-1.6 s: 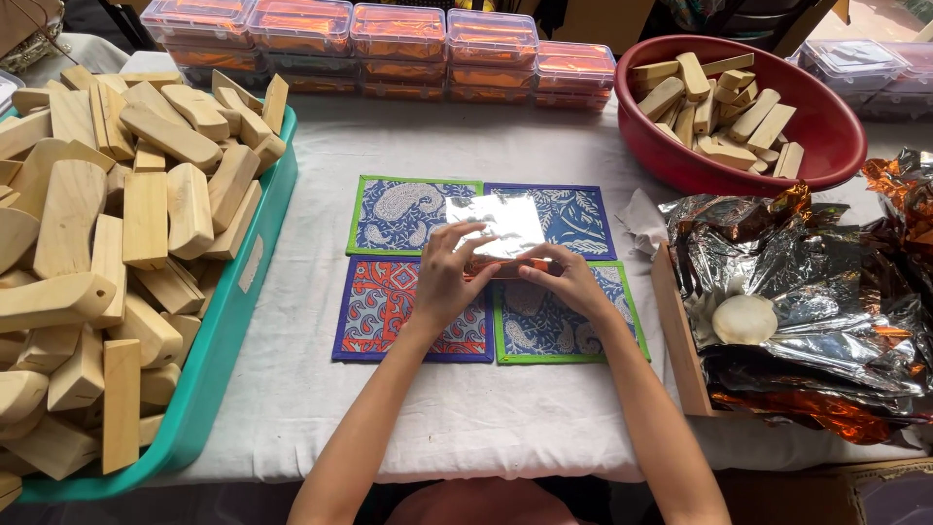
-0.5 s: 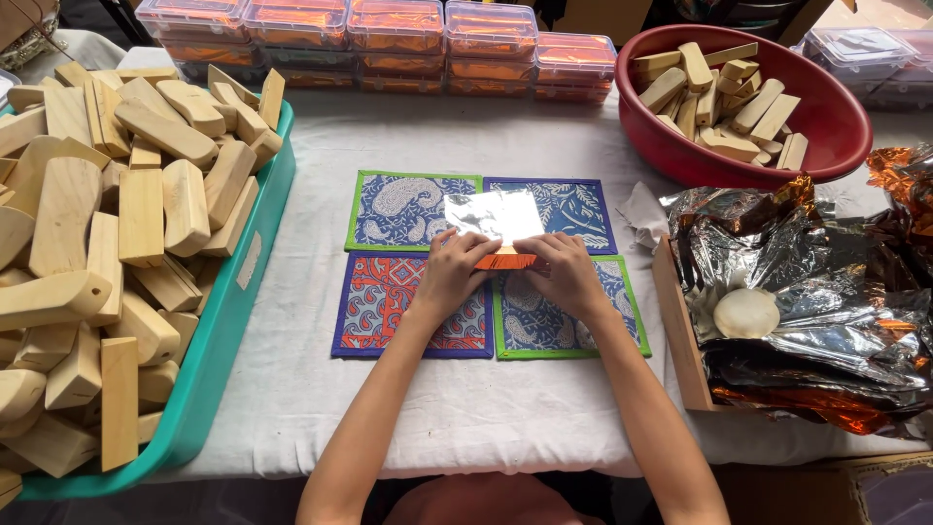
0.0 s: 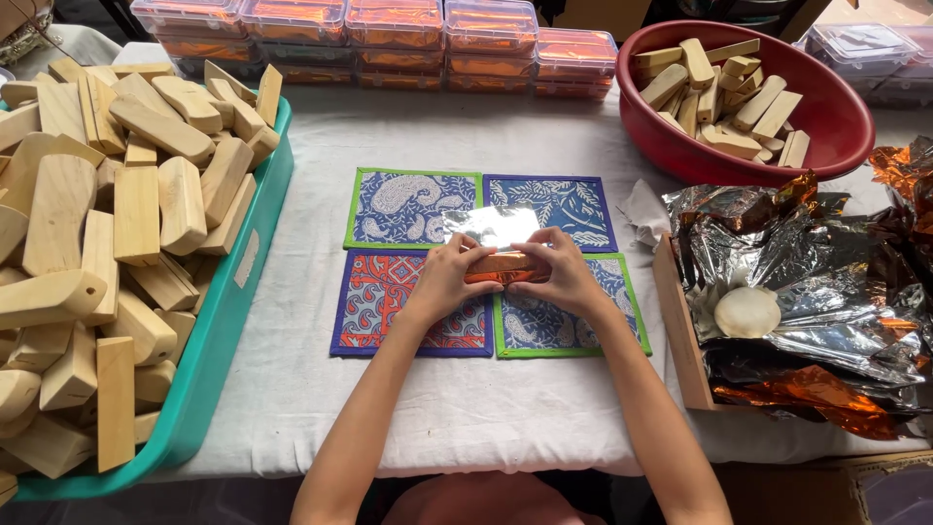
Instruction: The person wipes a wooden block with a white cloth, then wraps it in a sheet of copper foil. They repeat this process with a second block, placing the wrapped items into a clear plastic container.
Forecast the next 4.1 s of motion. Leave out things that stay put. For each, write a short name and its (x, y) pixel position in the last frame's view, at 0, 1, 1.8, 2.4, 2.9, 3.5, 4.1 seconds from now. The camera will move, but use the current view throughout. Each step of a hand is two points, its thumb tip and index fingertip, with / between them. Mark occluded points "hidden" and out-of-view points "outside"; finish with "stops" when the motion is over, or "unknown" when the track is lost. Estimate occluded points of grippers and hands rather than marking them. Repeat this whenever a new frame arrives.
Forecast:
copper foil sheet around a block: (497, 245) (503, 255) (506, 273) (510, 270) (508, 229) (526, 237) (523, 250)
left hand: (499, 291)/(491, 250) (499, 289)/(479, 253) (496, 274)/(471, 267) (497, 302)/(492, 260) (501, 267)/(485, 242) (511, 256)/(523, 253) (500, 251)/(474, 213)
right hand: (512, 292)/(511, 247) (516, 284)/(526, 248) (516, 268)/(529, 265) (517, 296)/(520, 256) (569, 228)/(564, 201) (547, 237)/(542, 233) (534, 253)/(533, 243)

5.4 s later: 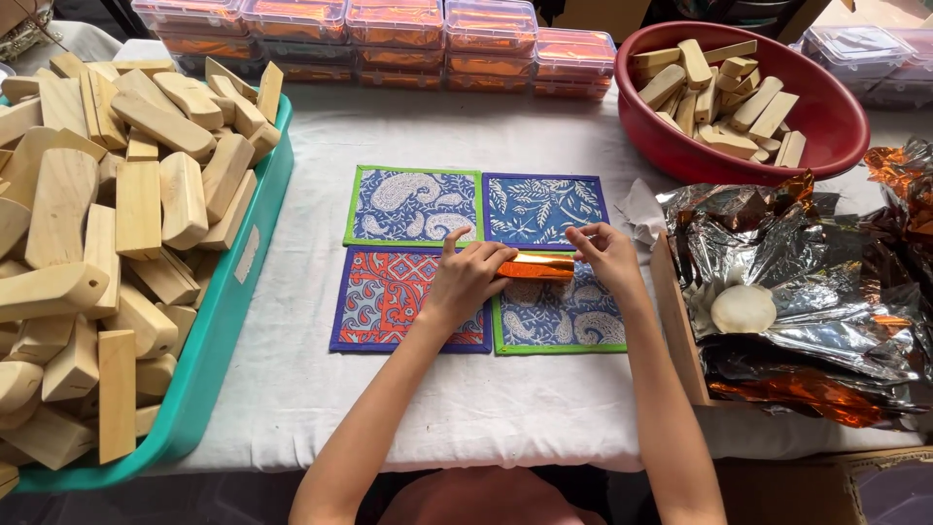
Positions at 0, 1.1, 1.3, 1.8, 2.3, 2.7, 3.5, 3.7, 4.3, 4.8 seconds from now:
copper foil sheet around a block: (528, 267) (517, 258) (511, 245) (415, 183) (407, 182) (411, 183) (395, 185) stops
white cloth: (640, 213) (640, 213) (640, 213) (640, 213) (640, 213) (640, 213) (565, 232) (550, 240) (496, 223) (517, 240)
left hand: (507, 282)/(513, 255) (502, 274)/(506, 228) (501, 267)/(497, 230) (415, 204)/(385, 170) (415, 210)/(371, 173) (423, 185)/(381, 167) (510, 273)/(510, 233) (506, 281)/(506, 267) (490, 237)/(485, 224) (487, 259)/(485, 253)
right hand: (567, 231)/(573, 237) (532, 279)/(527, 239) (515, 272)/(534, 215) (521, 254)/(530, 221) (526, 253)/(533, 223) (560, 230)/(599, 201) (514, 267)/(510, 256) (538, 184)/(540, 168) (515, 209)/(508, 209) (536, 255)/(521, 232)

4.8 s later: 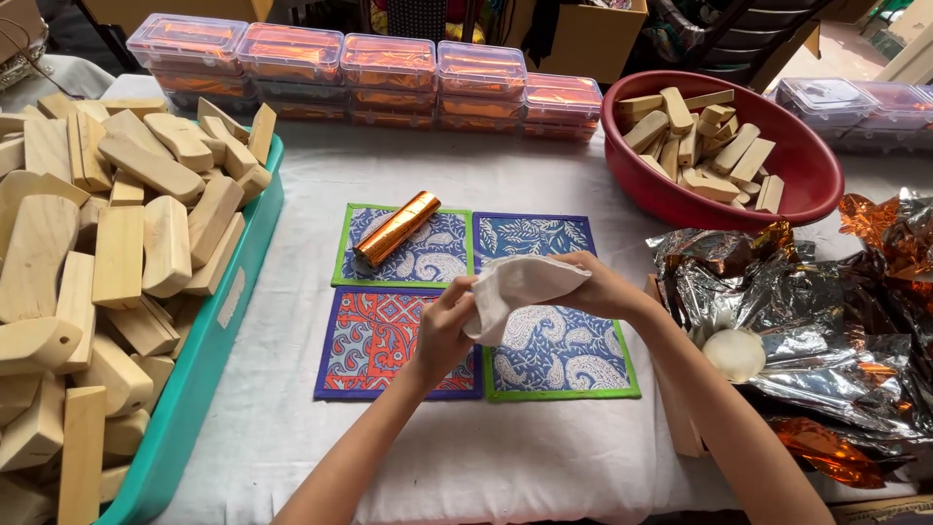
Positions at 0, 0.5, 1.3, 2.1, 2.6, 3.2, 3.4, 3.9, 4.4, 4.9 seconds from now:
white cloth: (518, 289) (570, 322) (530, 320) (524, 323) (525, 324) (523, 320) (523, 317) (525, 314) (474, 272) (500, 287)
wooden block: hidden hidden (663, 159) (663, 159) (658, 167) (648, 170) (648, 166) (660, 65) (519, 253) (497, 279)
left hand: (487, 307)/(485, 301) (540, 332)/(525, 266) (508, 316)/(497, 328) (502, 328)/(497, 334) (506, 324)/(498, 335) (506, 317)/(492, 332) (505, 315)/(492, 327) (509, 304)/(499, 315) (441, 263)/(452, 268) (493, 272)/(494, 266)
right hand: (537, 306)/(522, 281) (564, 296)/(550, 301) (684, 187)/(694, 167) (653, 178)/(681, 175) (656, 193)/(671, 178) (654, 191)/(666, 193) (652, 186)/(659, 186) (649, 108)/(668, 82) (520, 267)/(504, 261) (529, 265)/(511, 242)

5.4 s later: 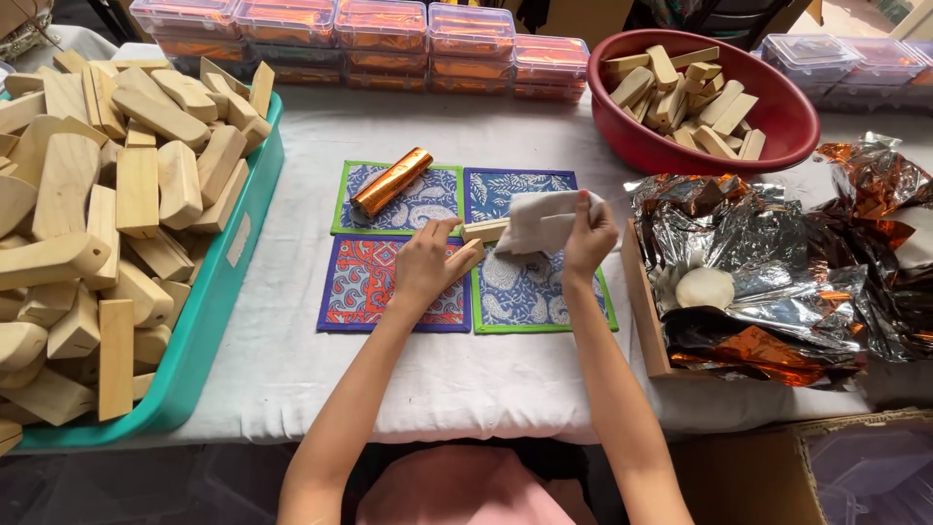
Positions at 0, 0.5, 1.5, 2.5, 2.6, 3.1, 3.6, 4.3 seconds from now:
white cloth: (545, 222) (495, 266) (497, 283) (509, 274) (518, 267) (539, 257) (501, 260) (522, 268)
wooden block: (464, 258) (461, 280) (476, 227) (488, 226) (497, 232) (526, 276) (518, 252) (491, 250)
left hand: (475, 249)/(457, 219) (476, 255)/(471, 245) (492, 262)/(448, 199) (496, 261)/(464, 209) (478, 246)/(477, 234) (515, 290)/(516, 270) (520, 289)/(494, 224) (479, 246)/(479, 242)
right hand: (574, 196)/(566, 211) (502, 232)/(503, 211) (498, 237)/(486, 230) (511, 229)/(499, 234) (523, 223)/(511, 224) (550, 215)/(536, 216) (540, 228)/(518, 221) (519, 226)/(512, 227)

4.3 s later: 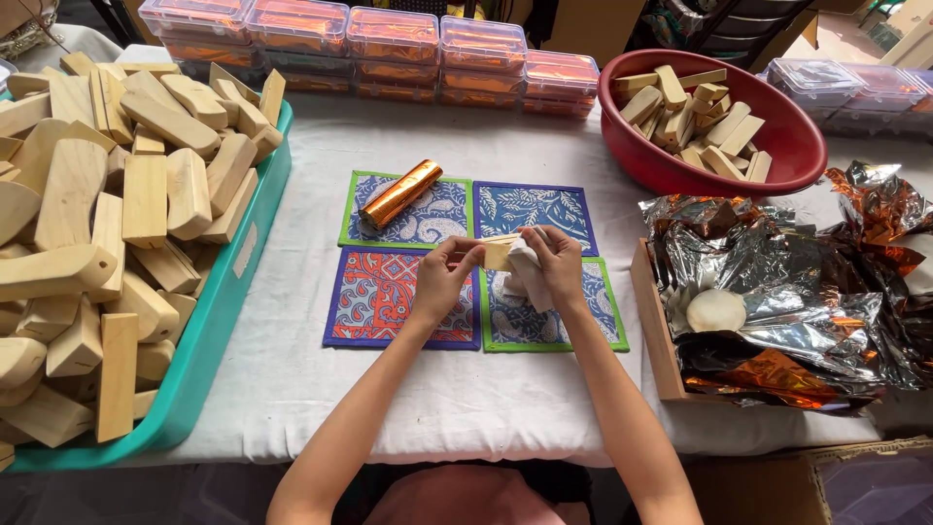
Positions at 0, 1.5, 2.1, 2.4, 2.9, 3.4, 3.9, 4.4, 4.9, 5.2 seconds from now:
white cloth: (528, 274) (521, 268) (525, 251) (547, 250) (518, 271) (540, 267) (544, 241) (526, 270) (533, 250) (505, 273)
wooden block: (496, 257) (498, 228) stops
wooden block: (500, 239) (523, 217) (536, 238) (543, 250) (516, 209) (513, 246) (537, 245) (498, 225) (542, 246) (489, 210)
left hand: (483, 251)/(483, 246) (486, 247)/(474, 225) (534, 266)/(520, 246) (536, 283)/(536, 260) (519, 265)/(486, 202) (511, 248)/(504, 220) (543, 290)/(541, 240) (518, 261)/(493, 203) (546, 296)/(532, 224) (503, 257)/(464, 188)
right hand: (525, 231)/(518, 230) (527, 230)/(524, 212) (560, 221)/(538, 201) (580, 215)/(558, 203) (534, 224)/(515, 227) (545, 221)/(537, 220) (561, 227)/(536, 224) (528, 229)/(511, 239) (570, 225)/(544, 227) (513, 233)/(497, 229)

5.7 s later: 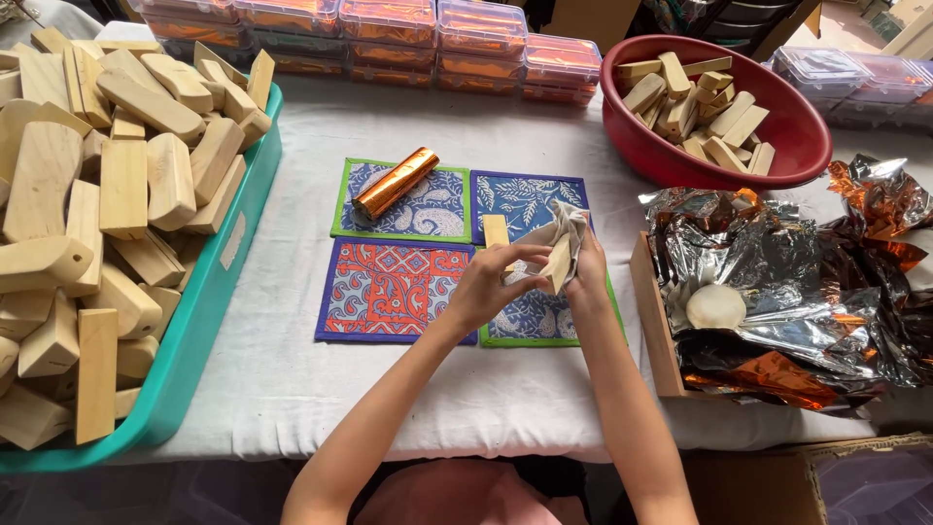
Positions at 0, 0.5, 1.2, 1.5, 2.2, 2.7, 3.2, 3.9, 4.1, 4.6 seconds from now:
white cloth: (560, 236) (517, 263) (525, 239) (518, 249) (521, 258) (548, 229) (477, 226) (299, 225) (303, 233) (303, 233)
wooden block: (558, 262) (508, 207) (509, 240) (493, 228) (503, 238) (504, 238) (545, 230) (542, 245) (542, 245) (529, 236)
left hand: (542, 281)/(546, 247) (521, 262)/(480, 193) (484, 221)/(475, 235) (465, 213)/(465, 226) (525, 271)/(495, 201) (525, 279)/(484, 202) (506, 241)/(496, 226) (347, 209)/(281, 183) (412, 201)/(382, 176) (509, 273)/(496, 246)
right hand: (586, 215)/(568, 213) (532, 222)/(516, 219) (560, 215)/(531, 208) (530, 222)/(518, 207) (522, 227)/(506, 225) (561, 214)/(569, 203) (530, 226)/(493, 226) (520, 251)/(537, 221) (521, 262)/(538, 220) (523, 247)/(531, 222)

